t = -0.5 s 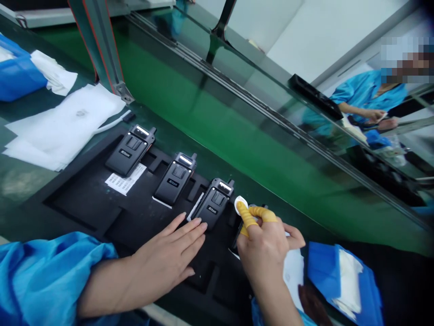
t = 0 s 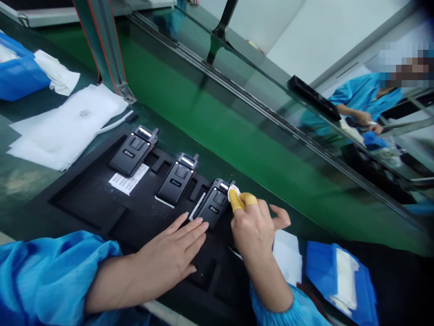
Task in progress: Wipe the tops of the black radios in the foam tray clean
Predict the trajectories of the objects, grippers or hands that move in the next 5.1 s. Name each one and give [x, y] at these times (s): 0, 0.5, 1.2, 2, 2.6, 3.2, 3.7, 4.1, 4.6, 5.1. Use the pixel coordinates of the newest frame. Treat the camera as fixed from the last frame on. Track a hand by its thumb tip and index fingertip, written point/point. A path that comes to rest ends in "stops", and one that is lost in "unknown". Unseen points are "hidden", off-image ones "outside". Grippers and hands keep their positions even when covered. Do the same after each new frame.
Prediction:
small white wiping pad: [233, 192] [212, 208] [208, 178] [194, 164] [187, 160] [186, 164] [186, 160] [198, 183] [189, 193] [156, 148]
left hand: [200, 264]/[206, 238] [199, 264]/[205, 236] [164, 241]/[171, 213] [164, 240]/[171, 214] [159, 238]/[171, 213] [158, 234]/[169, 212] [158, 237]/[171, 214] [164, 241]/[171, 214] [165, 243]/[170, 214] [119, 208]/[126, 185]
right hand: [246, 211]/[237, 216] [223, 228]/[214, 235] [220, 199]/[210, 197] [201, 179]/[194, 184] [197, 174]/[189, 180] [193, 178]/[186, 182] [197, 175]/[190, 176] [208, 201]/[198, 192] [197, 209]/[191, 217] [168, 160]/[158, 158]

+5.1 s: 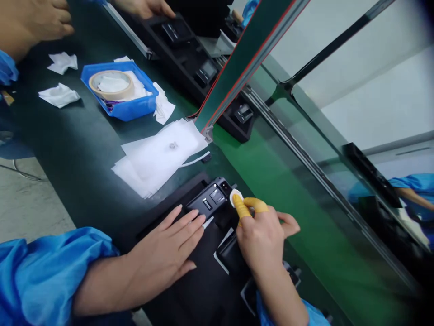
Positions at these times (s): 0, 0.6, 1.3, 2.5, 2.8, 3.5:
small white wiping pad: [236, 197] [225, 181] [226, 188] [233, 195] [253, 195] [249, 202]
left hand: [199, 261]/[205, 232] [193, 253]/[205, 228] [191, 252]/[205, 229] [190, 253]/[205, 230] stops
right hand: [249, 218]/[236, 210] [235, 202]/[224, 200] [244, 207]/[228, 200] [238, 215]/[228, 213] [263, 215]/[257, 207] [256, 222]/[247, 213]

